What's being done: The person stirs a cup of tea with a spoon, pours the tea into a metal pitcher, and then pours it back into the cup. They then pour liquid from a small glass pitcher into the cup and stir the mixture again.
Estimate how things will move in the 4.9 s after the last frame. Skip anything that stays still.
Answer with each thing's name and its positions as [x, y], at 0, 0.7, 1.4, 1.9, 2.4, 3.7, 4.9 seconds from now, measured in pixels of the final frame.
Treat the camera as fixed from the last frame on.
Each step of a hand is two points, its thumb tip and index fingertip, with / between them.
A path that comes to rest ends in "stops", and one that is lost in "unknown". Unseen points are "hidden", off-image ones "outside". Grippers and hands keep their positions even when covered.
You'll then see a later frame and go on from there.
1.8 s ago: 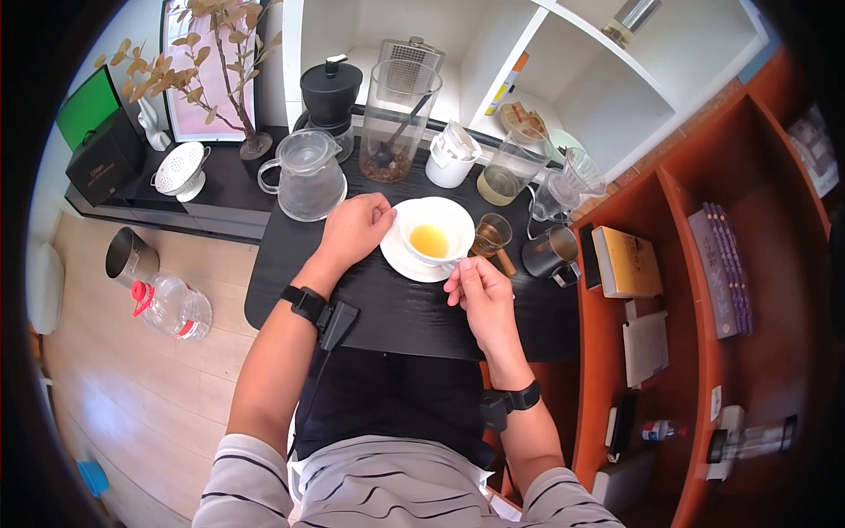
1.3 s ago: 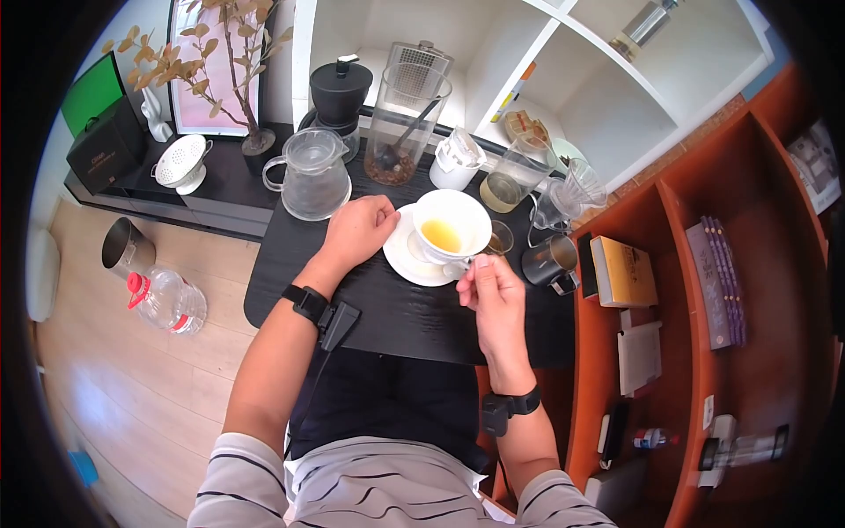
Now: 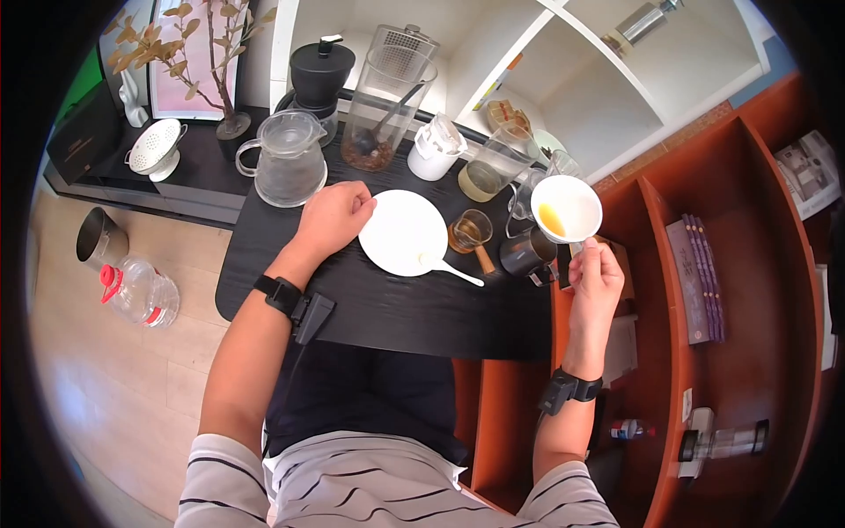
white teacup: [566, 211] [581, 233] [565, 236] [566, 234] [521, 207] [413, 216] [412, 218]
right hand: [590, 238]/[576, 258] [601, 255]/[591, 275] [580, 258]/[580, 271] [575, 259]/[577, 265] [556, 240]/[540, 250] [443, 246]/[422, 255] [504, 275]/[505, 286]

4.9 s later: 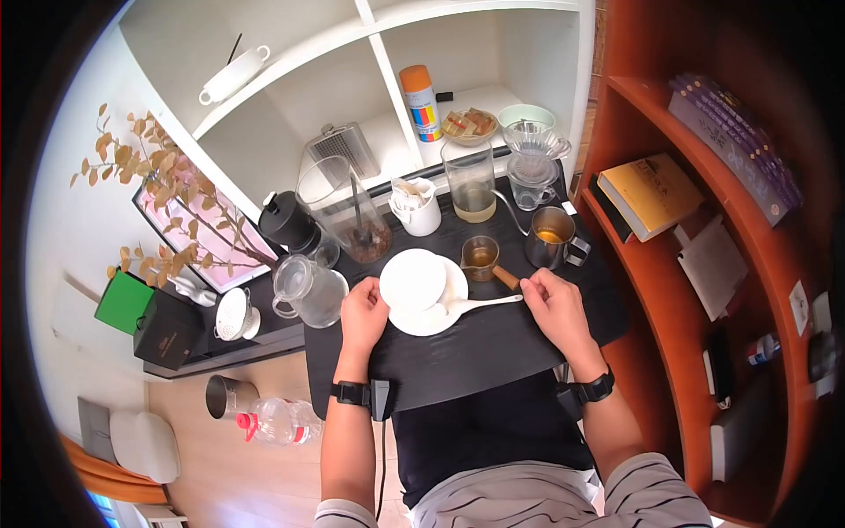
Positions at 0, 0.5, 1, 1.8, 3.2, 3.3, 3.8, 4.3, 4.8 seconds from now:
right hand: [525, 282]/[535, 290] [532, 281]/[537, 281] [532, 282]/[535, 281] [533, 282]/[535, 283] [599, 257]/[612, 242] [608, 248]/[622, 231] [590, 244]/[596, 226] [571, 250]/[577, 235] [573, 249]/[577, 249]

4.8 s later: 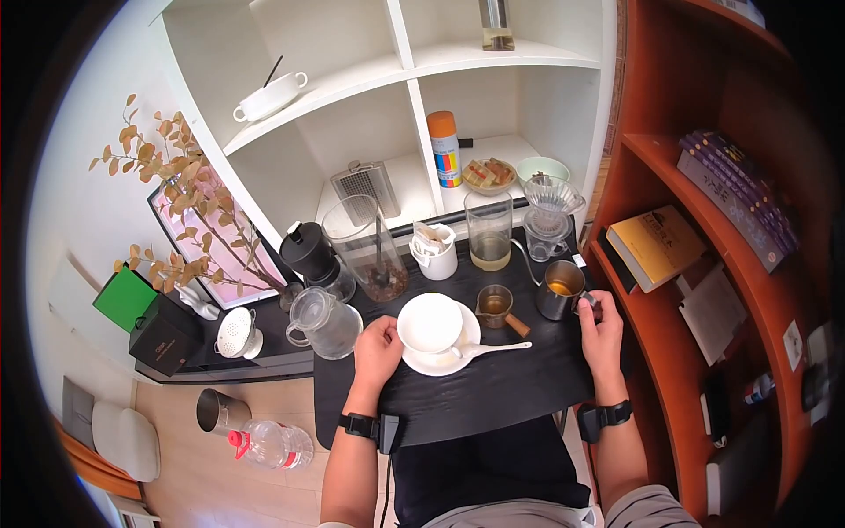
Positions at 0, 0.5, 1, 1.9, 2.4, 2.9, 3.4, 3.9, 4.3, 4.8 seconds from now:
metal gooseneck pitcher: [560, 289] [560, 290] [562, 294] [562, 299] [562, 303] [572, 312] [578, 319] [577, 309] stops
right hand: [582, 300]/[585, 300] [579, 301]/[577, 304] [580, 302]/[578, 312] [583, 300]/[580, 316] [590, 298]/[588, 317] [604, 303]/[605, 326] [605, 304]/[613, 325] [597, 290]/[610, 311] [596, 280]/[614, 301] [597, 278]/[613, 301]

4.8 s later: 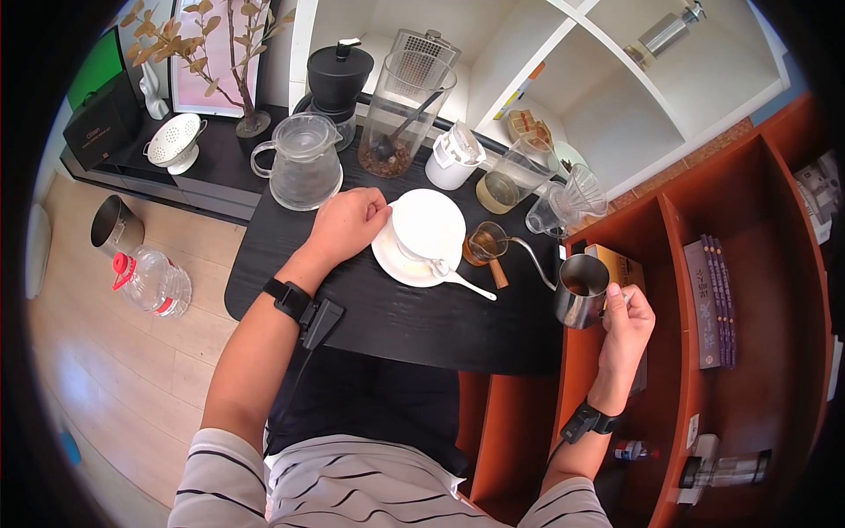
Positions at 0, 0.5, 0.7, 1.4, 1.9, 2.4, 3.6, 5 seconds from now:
metal gooseneck pitcher: [581, 290] [570, 296] [560, 298] [549, 275] stops
right hand: [613, 282]/[613, 308] [607, 305]/[599, 325] [594, 307]/[583, 326] [577, 289]/[563, 295] [542, 305]/[548, 300] [497, 283]/[506, 274] [493, 260]/[495, 263] [497, 264]/[498, 266]

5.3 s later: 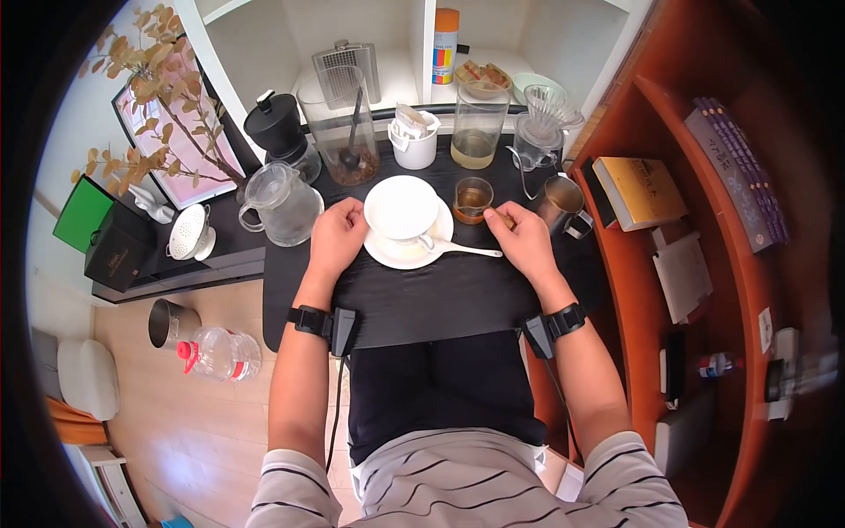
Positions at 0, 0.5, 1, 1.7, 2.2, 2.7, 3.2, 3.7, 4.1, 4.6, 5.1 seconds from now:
small glass pitcher with wooden handle: [473, 201] [472, 199] [461, 192] [457, 188] [454, 183] [456, 181] [453, 176] [457, 172] [446, 160] [438, 158] [439, 161]
left hand: [363, 215]/[363, 214] [361, 216]/[362, 213] [362, 216]/[363, 215] [367, 215]/[365, 215] [385, 207]/[377, 204] [387, 203]/[381, 203] [390, 203]/[379, 204] [384, 201]/[381, 204] stops
right hand: [485, 212]/[495, 221] [487, 212]/[496, 218] [475, 205]/[485, 207] [469, 201]/[479, 205] [467, 197]/[473, 202] [464, 194]/[471, 201] [465, 188]/[469, 199] [472, 182]/[473, 191] [466, 169]/[467, 179] [454, 167]/[457, 174] [457, 177]/[459, 174]

